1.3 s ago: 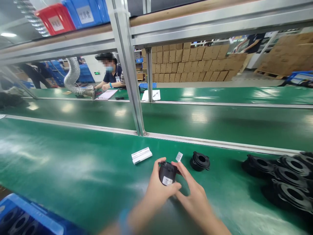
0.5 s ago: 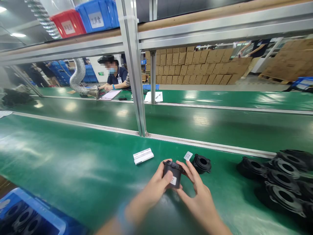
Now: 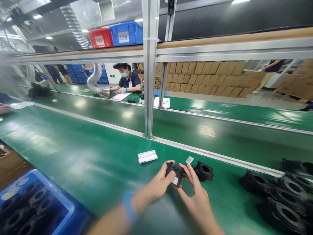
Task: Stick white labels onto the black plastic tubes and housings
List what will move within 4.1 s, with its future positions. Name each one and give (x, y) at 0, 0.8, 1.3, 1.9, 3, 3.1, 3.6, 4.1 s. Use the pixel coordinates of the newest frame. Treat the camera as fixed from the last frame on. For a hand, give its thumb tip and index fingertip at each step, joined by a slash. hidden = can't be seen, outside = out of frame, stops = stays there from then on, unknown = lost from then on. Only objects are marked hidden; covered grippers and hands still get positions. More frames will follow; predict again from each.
black plastic tube housing: (174, 174) (173, 174) (173, 174) (171, 161) stops
black plastic tube housing: (204, 172) (204, 172) (204, 172) (203, 171) (184, 185) (183, 188) (187, 190) (186, 189)
small white label: (189, 160) (188, 160) (188, 158) (222, 160) (186, 164) (187, 164) (185, 163) (189, 164)
left hand: (174, 172)/(175, 163) (166, 164)/(176, 162) (172, 170)/(174, 162) (173, 169)/(169, 151) (174, 174)/(191, 197) (176, 176)/(189, 195) (181, 182)/(198, 201) (179, 180)/(195, 194)
right hand: (179, 184)/(187, 164) (178, 184)/(187, 164) (179, 184)/(189, 162) (210, 170)/(218, 160) (189, 174)/(186, 167) (186, 176)/(187, 168) (193, 174)/(185, 168) (191, 175)/(188, 168)

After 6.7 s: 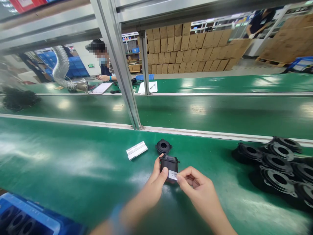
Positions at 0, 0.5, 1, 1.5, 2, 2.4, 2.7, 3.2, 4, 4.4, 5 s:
black plastic tube housing: (169, 169) (169, 169) (169, 169) (165, 165) (163, 168) (167, 167) (167, 167) (166, 162) (173, 176) (176, 179) (149, 155)
small white label: (173, 175) (173, 174) (173, 175) (168, 171) (162, 174) (168, 173) (167, 171) (165, 167) (176, 184) (177, 188) (150, 159)
left hand: (167, 166)/(164, 155) (167, 167)/(164, 155) (166, 166)/(165, 155) (164, 164)/(165, 156) (177, 177)/(169, 159) (184, 201)/(165, 151) (162, 163)/(166, 150) (160, 157)/(166, 149) (167, 187)/(171, 159) (169, 187)/(173, 161) (149, 156)/(151, 148)
right hand: (177, 174)/(179, 181) (177, 174)/(179, 181) (177, 175)/(179, 182) (185, 169)/(183, 164) (173, 177)/(171, 161) (174, 174)/(176, 156) (172, 174)/(175, 156) (172, 169)/(173, 153) (183, 182)/(180, 161) (184, 186)/(182, 164) (173, 167)/(182, 146)

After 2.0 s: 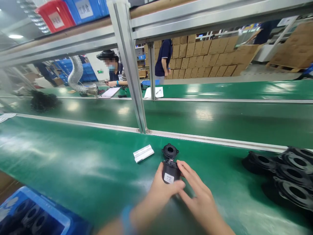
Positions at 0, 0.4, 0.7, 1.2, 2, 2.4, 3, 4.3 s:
black plastic tube housing: (170, 152) (170, 152) (170, 152) (170, 152) (170, 152) (170, 152) (170, 152) (193, 181)
black plastic tube housing: (170, 172) (175, 171) (175, 171) (173, 166) (181, 180) (184, 184) (156, 158) (170, 174)
small white label: (169, 178) (175, 177) (174, 176) (172, 171) (184, 189) (185, 193) (158, 163) (168, 181)
left hand: (184, 182)/(176, 164) (192, 206)/(172, 155) (169, 167)/(173, 154) (167, 161)/(173, 153) (176, 190)/(178, 163) (178, 190)/(181, 165) (157, 159)/(158, 151) (166, 169)/(171, 157)
right hand: (180, 183)/(179, 165) (181, 179)/(184, 161) (179, 179)/(183, 161) (179, 174)/(180, 157) (191, 187)/(187, 166) (192, 192)/(190, 169) (180, 172)/(189, 151) (202, 170)/(189, 167)

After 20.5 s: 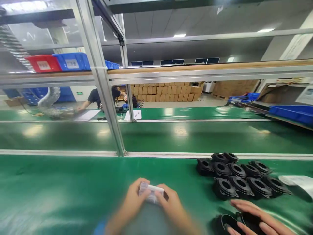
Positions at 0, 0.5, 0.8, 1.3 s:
white label backing sheet: (151, 192) (150, 193) (147, 192) (144, 190)
left hand: (151, 190)/(150, 184) (149, 187)/(148, 189) (147, 191)/(147, 190) (152, 190)/(150, 192)
right hand: (157, 191)/(155, 192) (156, 189)/(156, 194) (150, 193)/(149, 191) (151, 190)/(150, 191)

